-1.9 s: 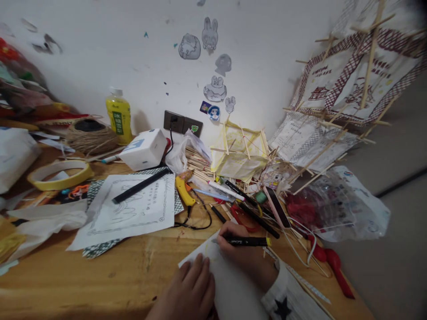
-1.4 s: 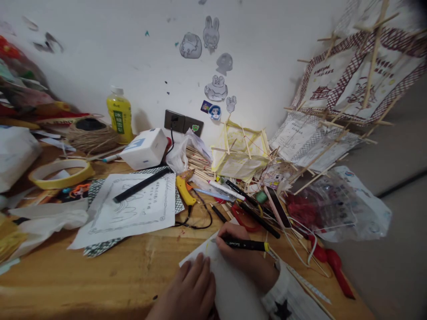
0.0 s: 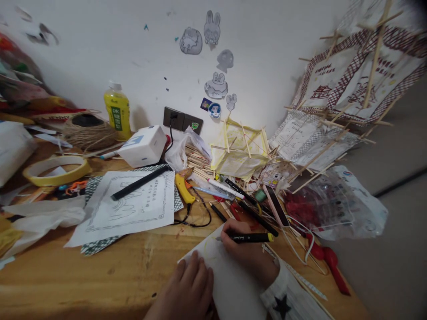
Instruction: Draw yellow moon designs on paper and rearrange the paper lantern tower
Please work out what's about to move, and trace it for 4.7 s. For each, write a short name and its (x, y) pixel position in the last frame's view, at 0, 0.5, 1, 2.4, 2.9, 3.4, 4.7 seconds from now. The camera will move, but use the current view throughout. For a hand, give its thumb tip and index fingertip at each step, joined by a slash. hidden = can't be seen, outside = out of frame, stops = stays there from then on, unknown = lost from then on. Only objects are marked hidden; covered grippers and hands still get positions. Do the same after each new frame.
right hand: (224, 233)/(224, 239) (224, 234)/(225, 240) (225, 233)/(226, 239) (227, 240)/(228, 244) (220, 251)/(223, 256) (225, 246)/(228, 251) (227, 230)/(229, 236)

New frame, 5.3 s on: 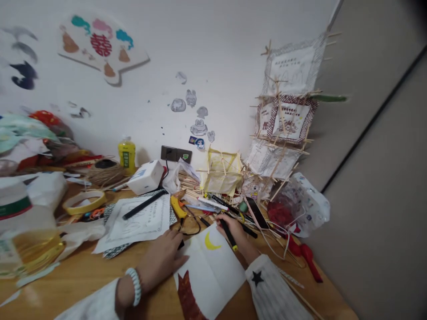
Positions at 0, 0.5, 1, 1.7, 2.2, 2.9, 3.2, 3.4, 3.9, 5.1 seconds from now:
black marker with yellow end: (228, 235) (245, 224) (233, 226) (216, 229) (212, 233) stops
white drawing paper with yellow moon and brown tree: (209, 271) (204, 265) (209, 275) (203, 291) stops
black marker cap: (181, 244) (167, 225) (182, 229) (186, 237) stops
left hand: (182, 252)/(183, 245) (183, 232)/(174, 229) (187, 239)/(185, 235) (187, 247)/(188, 242) (184, 250)/(188, 243) stops
right hand: (217, 226)/(215, 220) (227, 220)/(226, 212) unknown

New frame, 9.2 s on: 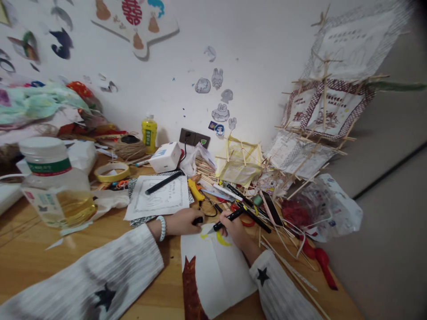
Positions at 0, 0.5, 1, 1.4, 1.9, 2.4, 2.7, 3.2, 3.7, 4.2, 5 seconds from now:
black marker with yellow end: (228, 219) (228, 220) (228, 219) (228, 218) (228, 218) (237, 213) (238, 212) (238, 210) (237, 211) (234, 212) (229, 219)
right hand: (220, 218)/(220, 224) (220, 217)/(221, 224) (220, 217)/(222, 225) (220, 217)/(222, 224) (220, 214)/(221, 221) (239, 205)/(229, 211) (239, 203)/(228, 212) (241, 202)/(226, 211) (240, 202)/(225, 211) (234, 205)/(223, 213) (216, 217)/(220, 222)

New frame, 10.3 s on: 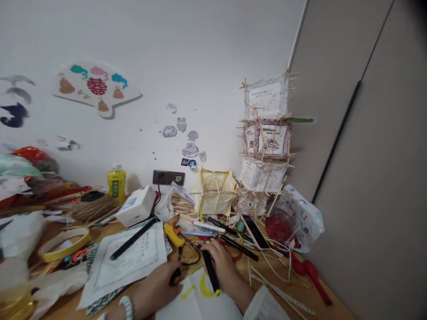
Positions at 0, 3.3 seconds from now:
black marker with yellow end: (211, 271) (234, 181)
black marker cap: (175, 276) (174, 259)
yellow paper and stick lantern: (216, 192) (213, 169)
left hand: (176, 284)/(178, 281) (181, 258)/(183, 257)
right hand: (206, 259)/(200, 252) (228, 170)/(227, 170)

